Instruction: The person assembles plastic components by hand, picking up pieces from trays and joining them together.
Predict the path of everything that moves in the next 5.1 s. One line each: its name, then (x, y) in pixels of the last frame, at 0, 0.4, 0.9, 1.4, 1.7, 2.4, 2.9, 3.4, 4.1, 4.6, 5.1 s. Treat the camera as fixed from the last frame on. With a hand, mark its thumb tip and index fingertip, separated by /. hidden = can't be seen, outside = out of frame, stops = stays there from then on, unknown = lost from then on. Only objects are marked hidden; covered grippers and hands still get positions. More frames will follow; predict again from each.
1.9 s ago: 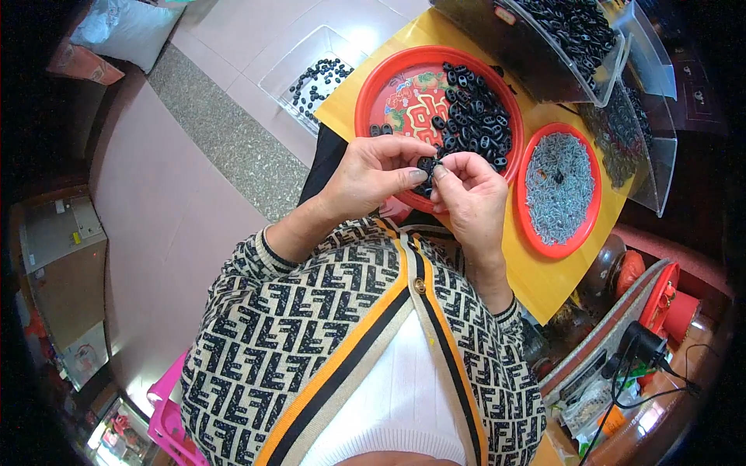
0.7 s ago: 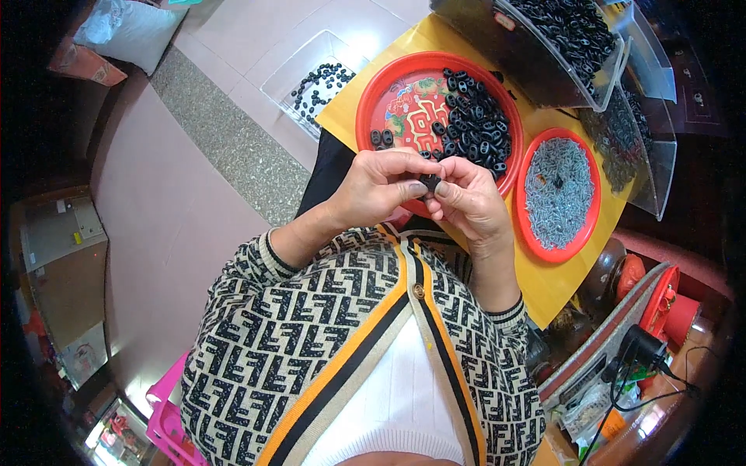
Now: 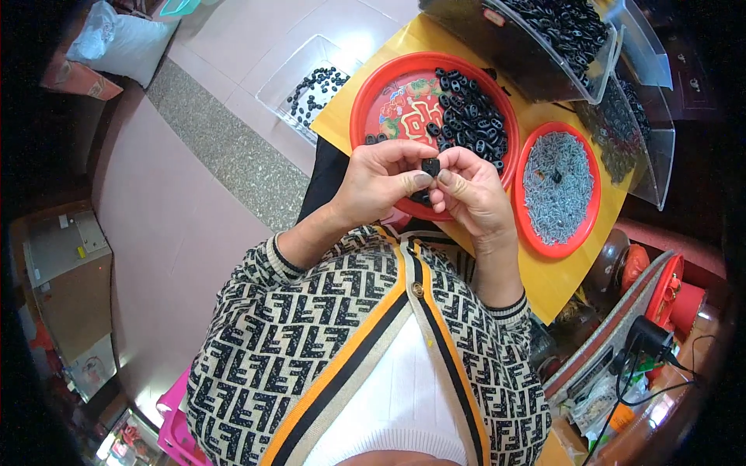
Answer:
left hand: (427, 178)/(437, 159) (429, 182)/(436, 157) (381, 148)/(381, 133) (378, 114)/(380, 99) (375, 102)/(383, 86) (376, 113)/(380, 91) (371, 112)/(378, 95) (364, 114)/(360, 100) (424, 152)/(425, 145) (423, 155)/(429, 153) (421, 158)/(427, 157)
right hand: (446, 170)/(441, 164) (444, 167)/(439, 166) (605, 106)/(600, 99) (444, 141)/(451, 139) (445, 146)/(451, 143) (446, 146)/(446, 141) (459, 163)/(464, 163) (444, 166)/(450, 169) (457, 163)/(452, 156) (444, 169)/(447, 160) (435, 169)/(439, 161)

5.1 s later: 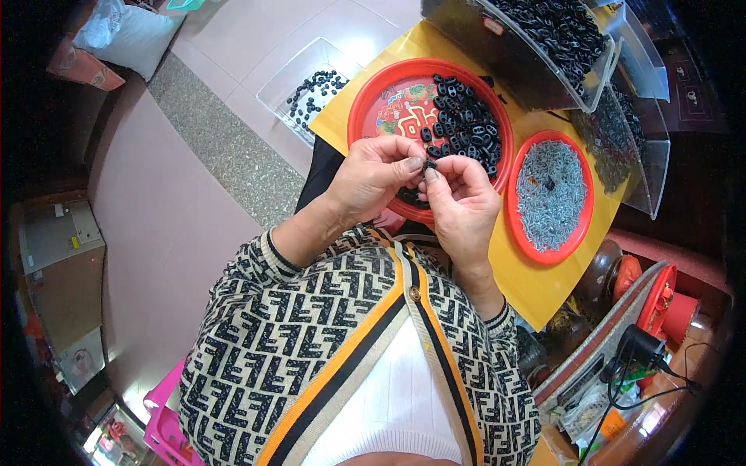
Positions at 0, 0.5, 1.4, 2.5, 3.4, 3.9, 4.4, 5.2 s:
small black plastic plunger: (430, 165) (430, 171) (459, 167) (436, 169) stops
left hand: (416, 160)/(423, 159) (422, 169)/(424, 171) (417, 143)/(424, 136) (412, 170)/(424, 149) (413, 174)/(424, 153) (408, 174)/(419, 152) (406, 175)/(419, 150) (417, 182)/(425, 160)
right hand: (430, 172)/(434, 165) (431, 179)/(432, 175) (459, 171)/(461, 166) (438, 173)/(443, 168) (434, 175)/(439, 172) (434, 174)/(438, 173) stops

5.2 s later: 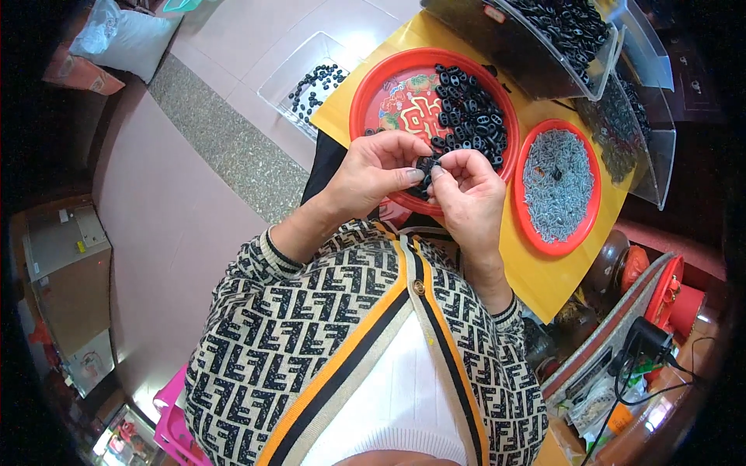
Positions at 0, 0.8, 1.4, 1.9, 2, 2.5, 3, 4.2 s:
left hand: (420, 174)/(428, 151) (419, 174)/(429, 154) (419, 176)/(430, 162) (426, 172)/(434, 149) (428, 173)/(435, 151) (428, 179)/(437, 161) (424, 180)/(429, 158) (422, 181)/(434, 164)

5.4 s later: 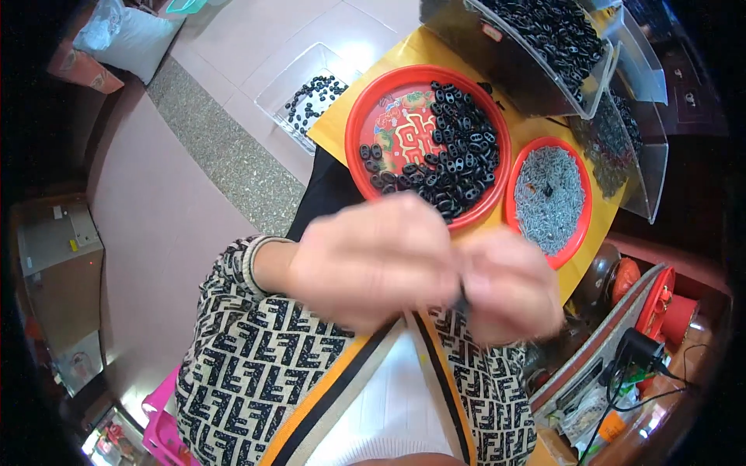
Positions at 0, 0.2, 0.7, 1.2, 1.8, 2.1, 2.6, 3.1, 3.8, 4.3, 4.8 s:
small black plastic plunger: hidden hidden hidden hidden (472, 183) (482, 162) (468, 174) (446, 177) (456, 184) (496, 201) (482, 212)
black oval plastic housing: (460, 297) (464, 314) (470, 355) (475, 400) (437, 190) (426, 169) (421, 168) (415, 168) (439, 121) (451, 98) (487, 82)
left hand: (419, 292)/(442, 292) (439, 442)/(439, 442) (470, 429)/(459, 429) (418, 380)/(428, 395) (428, 197)/(429, 187) (424, 170)/(425, 165) (413, 165)/(419, 159) (409, 169)/(415, 160) (414, 125)/(426, 121) (449, 103)/(448, 96) (488, 82)/(485, 72)
right hand: (457, 296)/(468, 288) (460, 447)/(476, 455) (442, 437)/(464, 433) (451, 413)/(475, 423) (482, 187)/(483, 182) (487, 159)/(480, 156) (470, 177)/(464, 162) (450, 180)/(446, 169) (459, 188)/(454, 179) (499, 205)/(495, 195) (481, 218)/(481, 209)

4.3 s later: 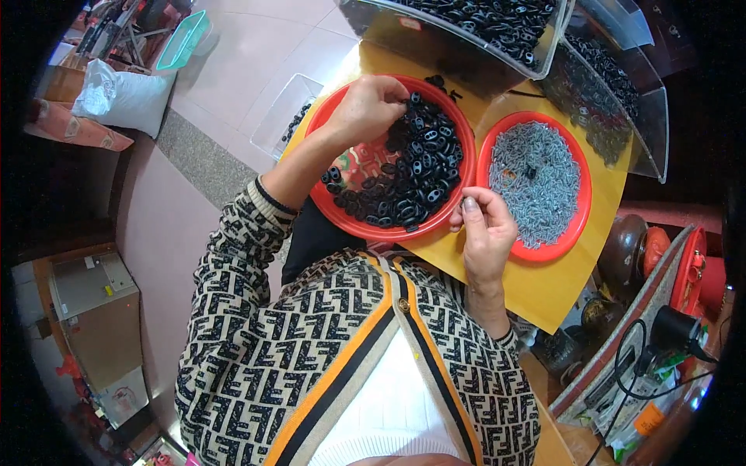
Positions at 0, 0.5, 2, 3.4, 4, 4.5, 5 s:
small black plastic plunger: (465, 197) (457, 210) (459, 209) (458, 211) (466, 193) (470, 208) (459, 208)
black oval plastic housing: (406, 101) (440, 74) hidden hidden hidden hidden hidden
left hand: (403, 108)/(403, 100) (440, 75)/(438, 64) (345, 116)/(351, 107) (349, 124)/(349, 119) (353, 161)/(359, 154) (407, 188)/(415, 186) (405, 193)/(406, 191)
right hand: (469, 200)/(464, 190) (457, 216)/(455, 207) (461, 213)/(459, 203) (459, 215)/(459, 206) (469, 196)/(470, 186) (472, 210)/(473, 202) (461, 212)/(462, 203)

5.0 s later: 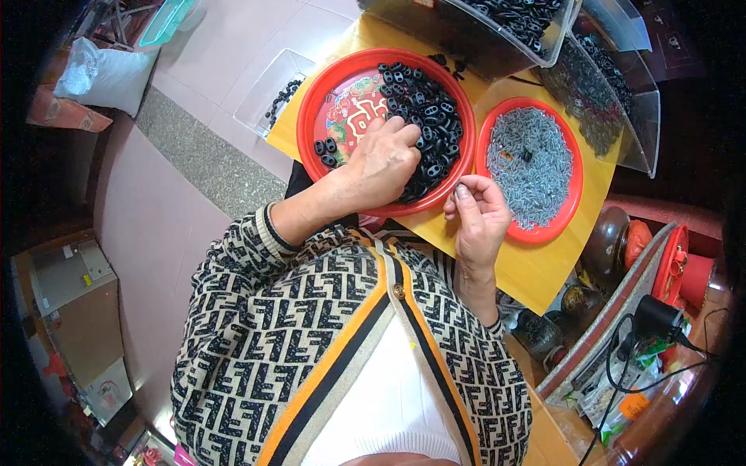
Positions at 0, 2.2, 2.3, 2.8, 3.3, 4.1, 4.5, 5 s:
small black plastic plunger: (459, 184) (398, 173) (396, 173) (413, 167) (430, 172) (415, 175) (431, 174) (414, 180)
small metal spring: hidden (393, 163) (392, 163) (408, 168) (423, 172) (423, 174) (424, 176) (404, 182)
left hand: (404, 166)/(404, 164) (387, 172)/(388, 155) (386, 172)/(388, 157) (389, 162)/(392, 145) (352, 156)/(357, 144) (400, 178)/(402, 175) (367, 158)/(372, 146) (363, 157)/(368, 148)
right hand: (461, 188)/(462, 178) (400, 184)/(400, 174) (399, 185)/(398, 174) (414, 173)/(415, 165) (433, 175)/(434, 165) (415, 181)/(415, 173) (433, 179)/(433, 169) (416, 187)/(415, 177)

